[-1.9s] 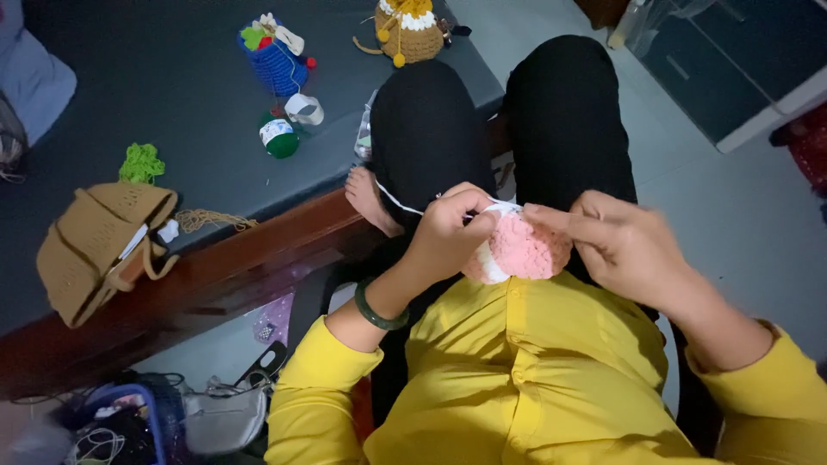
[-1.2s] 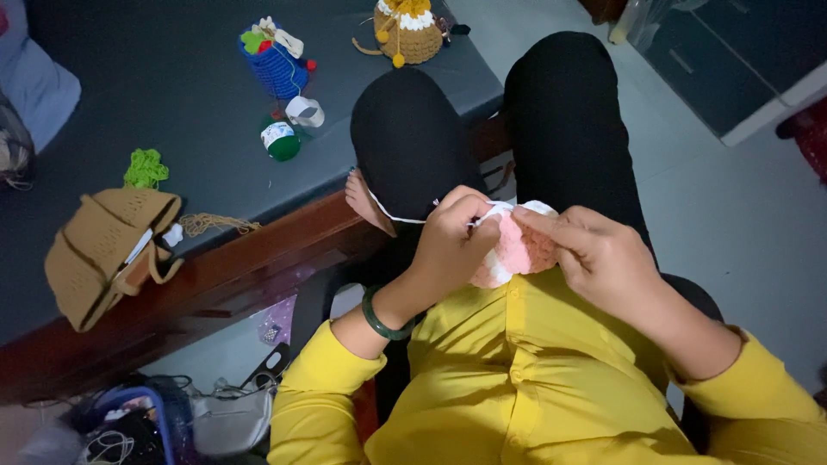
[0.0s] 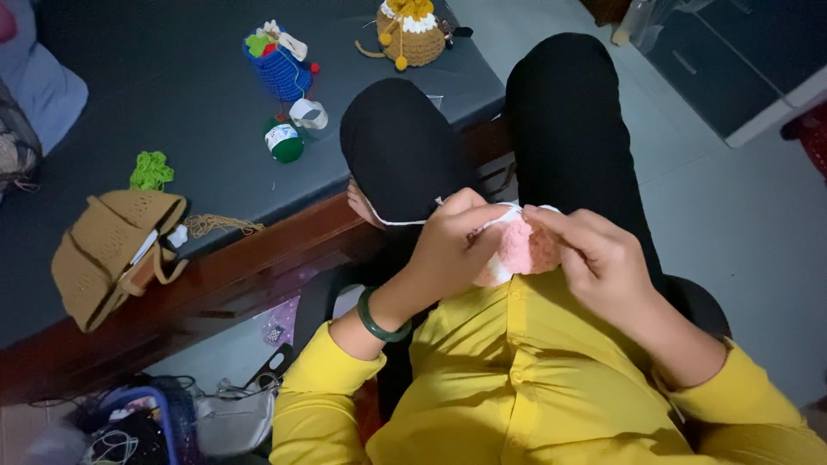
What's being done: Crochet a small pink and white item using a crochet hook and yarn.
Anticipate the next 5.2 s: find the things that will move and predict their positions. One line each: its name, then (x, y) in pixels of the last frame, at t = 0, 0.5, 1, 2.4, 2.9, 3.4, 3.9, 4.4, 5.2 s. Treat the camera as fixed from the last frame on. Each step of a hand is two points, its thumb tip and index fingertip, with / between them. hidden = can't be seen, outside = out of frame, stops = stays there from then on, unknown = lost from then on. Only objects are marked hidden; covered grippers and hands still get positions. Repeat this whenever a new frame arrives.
pink and white crochet piece: (519, 245) (518, 248) (516, 245) (521, 247) (517, 247) (521, 243) (530, 257) (529, 271) (531, 270)
yellow-handled crochet hook: hidden hidden (557, 223) hidden (541, 226) (543, 224) (561, 234) (553, 235) (559, 244)
white yarn strand: (401, 222) (400, 224) (405, 205) (409, 201) (415, 203) (413, 207) stops
left hand: (503, 226)/(514, 211) (504, 231)/(511, 205) (496, 217)/(507, 209) (501, 225)/(512, 208) (519, 228)/(511, 207) (513, 228)/(516, 211) (527, 248)/(528, 237) (518, 256)/(520, 260) (520, 253)/(517, 252)
right hand: (570, 239)/(530, 213) (562, 247)/(527, 221) (574, 238)/(537, 222) (562, 249)/(532, 225) (550, 232)/(541, 197) (573, 236)/(550, 230) (572, 241)/(556, 228) (589, 234)/(563, 235) (569, 248)/(544, 236)

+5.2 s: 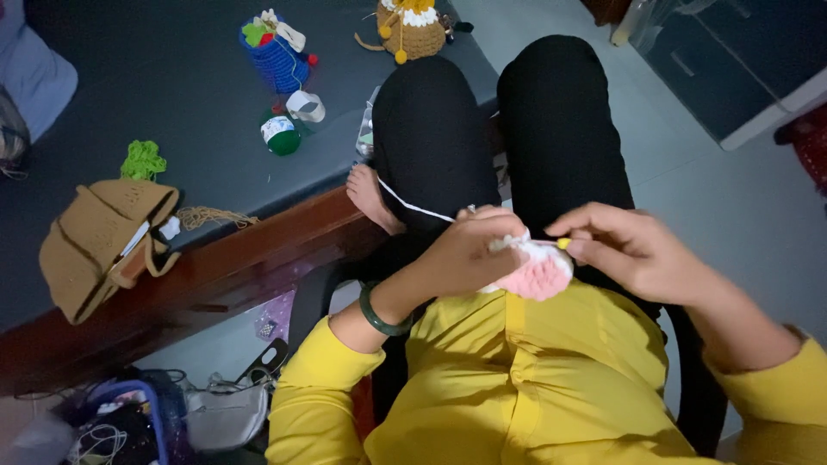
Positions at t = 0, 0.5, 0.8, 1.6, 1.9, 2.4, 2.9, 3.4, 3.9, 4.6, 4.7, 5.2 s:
pink and white crochet piece: (532, 269) (526, 253) (531, 249) (517, 206) (527, 159) (503, 178) (506, 216) (519, 221) (525, 216) (527, 219) (524, 220) (515, 221)
yellow-handled crochet hook: (561, 243) (525, 217) (540, 207) (560, 165) (568, 124) (566, 155) (555, 150) (564, 171) (571, 173) (575, 167) (574, 169) (559, 170)
white yarn strand: (416, 208) (409, 201) (415, 198) (470, 166) (425, 153) (430, 143) (436, 165) (433, 162) (427, 164) (440, 169) (440, 169) (431, 170)
left hand: (523, 251)/(519, 250) (520, 228)/(521, 229) (520, 227)/(518, 233) (492, 193)/(458, 167) (521, 180)/(521, 165) (491, 194)/(453, 181) (510, 281)/(543, 244) (499, 211)/(490, 187) (475, 181)/(472, 178) (512, 193)/(492, 144) (503, 192)/(482, 139) (440, 230)/(410, 172)
right hand: (571, 247)/(547, 234) (530, 220)/(519, 213) (548, 204)/(529, 207) (548, 180)/(533, 175) (555, 136)/(571, 109) (563, 184)/(545, 140) (543, 156)/(541, 149) (544, 210)/(544, 149) (555, 187)/(557, 153) (557, 170)/(558, 151) (556, 170)/(555, 153) (551, 176)/(547, 156)

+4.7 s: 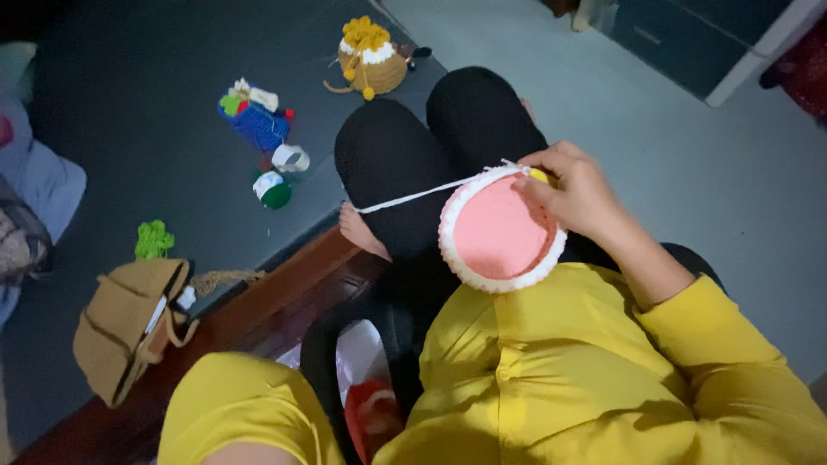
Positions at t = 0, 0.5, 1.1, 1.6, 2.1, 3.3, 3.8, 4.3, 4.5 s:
pink and white crochet piece: (501, 229) (493, 231) (487, 230) (493, 240) (484, 252) (499, 282) (489, 281) (482, 288) (480, 290)
yellow-handled crochet hook: (538, 174) (524, 178) (521, 183) (527, 181) (510, 200) (498, 212) (498, 214) (503, 218) (507, 224)
white yarn strand: (416, 195) (408, 196) (400, 195) (377, 212) (352, 226) (376, 241) (370, 241) stops
left hand: (473, 207)/(444, 164) (427, 250)/(391, 201) (485, 334)/(386, 237) (483, 213)/(470, 205) (469, 238)/(454, 192) (484, 215)/(490, 191) (481, 226)/(456, 176) (481, 239)/(468, 187) (480, 242)/(476, 193)
right hand: (521, 178)/(518, 162) (518, 184)/(511, 167) (507, 190)/(507, 162) (521, 190)/(508, 178) (505, 212)/(486, 199) (511, 217)/(483, 201) (501, 220)/(491, 184) (529, 222)/(508, 212) (540, 220)/(516, 219)

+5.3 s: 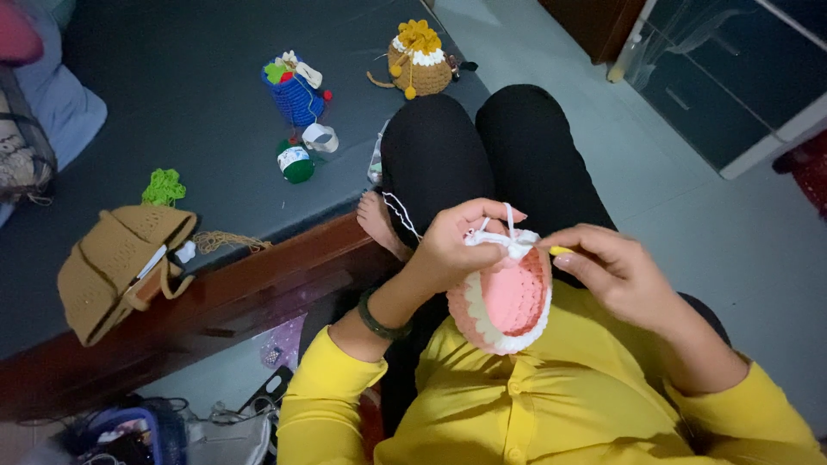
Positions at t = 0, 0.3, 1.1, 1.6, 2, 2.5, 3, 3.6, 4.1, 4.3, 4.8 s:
pink and white crochet piece: (503, 291) (501, 293) (508, 292) (504, 295) (506, 299) (511, 291) (510, 292) (511, 292) (505, 289) (506, 288) (512, 273)
yellow-handled crochet hook: (558, 251) (535, 246) (570, 240) (549, 253) (540, 249) (549, 241) (553, 242) (547, 240) (577, 243) (568, 243) (532, 230)
left hand: (503, 251)/(519, 216) (520, 243)/(520, 217) (507, 248)/(513, 212) (507, 250)/(523, 221) (525, 246)/(531, 228) (503, 248)/(519, 207) (510, 251)/(519, 203) (506, 249)/(514, 198) (503, 247)/(514, 193) (499, 245)/(514, 194) (510, 247)/(493, 174)
right hand: (557, 255)/(537, 245) (538, 251)/(518, 231) (566, 247)/(541, 231) (550, 256)/(530, 244) (544, 254)/(519, 233) (552, 248)/(541, 222) (559, 251)/(543, 226) (567, 254)/(541, 230) (622, 249)/(539, 241) (594, 246)/(536, 237) (564, 244)/(533, 230)

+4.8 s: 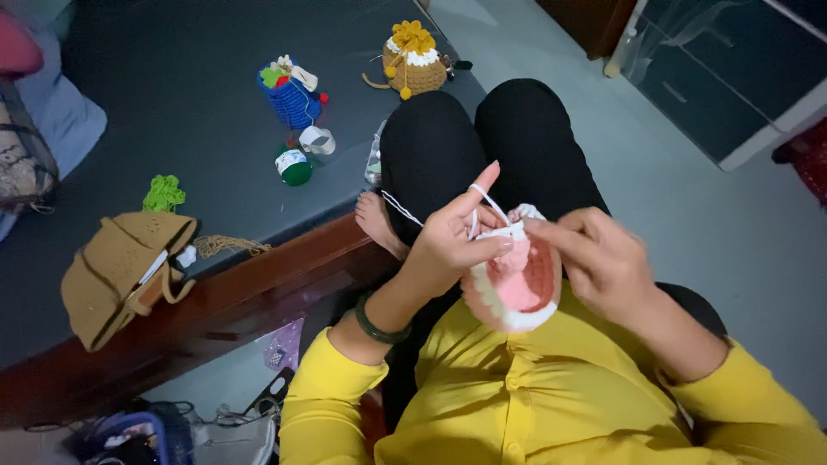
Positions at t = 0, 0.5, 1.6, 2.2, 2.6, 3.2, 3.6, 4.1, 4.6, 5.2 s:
pink and white crochet piece: (513, 271) (506, 279) (507, 287) (512, 283) stops
yellow-handled crochet hook: (532, 227) (541, 242) (569, 244) (567, 241) (563, 239) (539, 241) (543, 230) (560, 253) (541, 246) (537, 236)
left hand: (511, 245)/(493, 172) (520, 257)/(524, 202) (511, 256)/(514, 264) (513, 257)/(524, 232) (519, 256)/(521, 254) (534, 250)/(526, 229) (517, 251)/(514, 201) (503, 258)/(534, 237) (524, 243)/(518, 236) (522, 261)/(527, 237)
right hand: (566, 241)/(533, 228) (567, 254)/(536, 238) (593, 237)/(529, 248) (564, 246)/(530, 234) (570, 244)/(545, 219) (554, 249)/(525, 230) (557, 238)/(536, 226) (566, 257)/(536, 239) (549, 252)/(519, 230) (563, 248)/(538, 232)

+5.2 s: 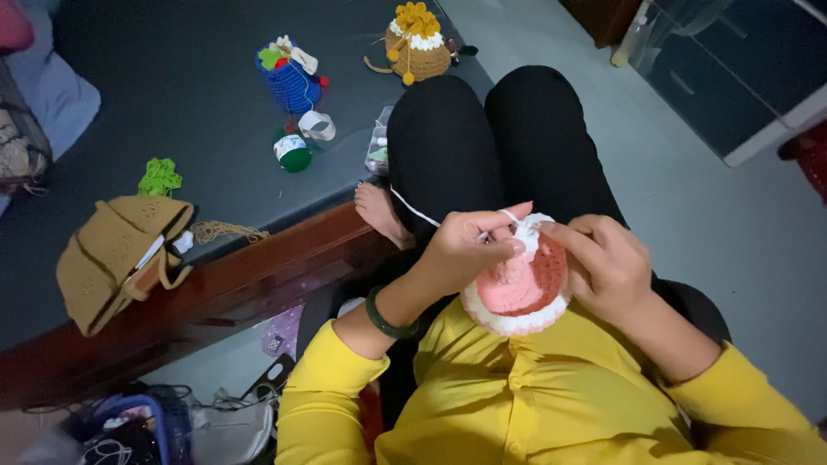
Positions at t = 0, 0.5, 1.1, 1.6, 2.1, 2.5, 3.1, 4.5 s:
yellow-handled crochet hook: (540, 229) (567, 254) (540, 231) (555, 225) (578, 230) (546, 234) (579, 235) (579, 231)
left hand: (525, 254)/(530, 229) (503, 266)/(499, 271) (520, 235)/(529, 202) (522, 239)/(531, 216) (513, 243)/(529, 229) (526, 245)/(522, 250) (520, 244)/(515, 257) (517, 243)/(527, 234)
right hand: (567, 241)/(542, 225) (575, 260)/(548, 245) (561, 246)/(526, 222) (558, 233)/(538, 207) (592, 230)/(540, 225) (564, 243)/(534, 221) (579, 238)/(550, 230) (590, 237)/(554, 233)

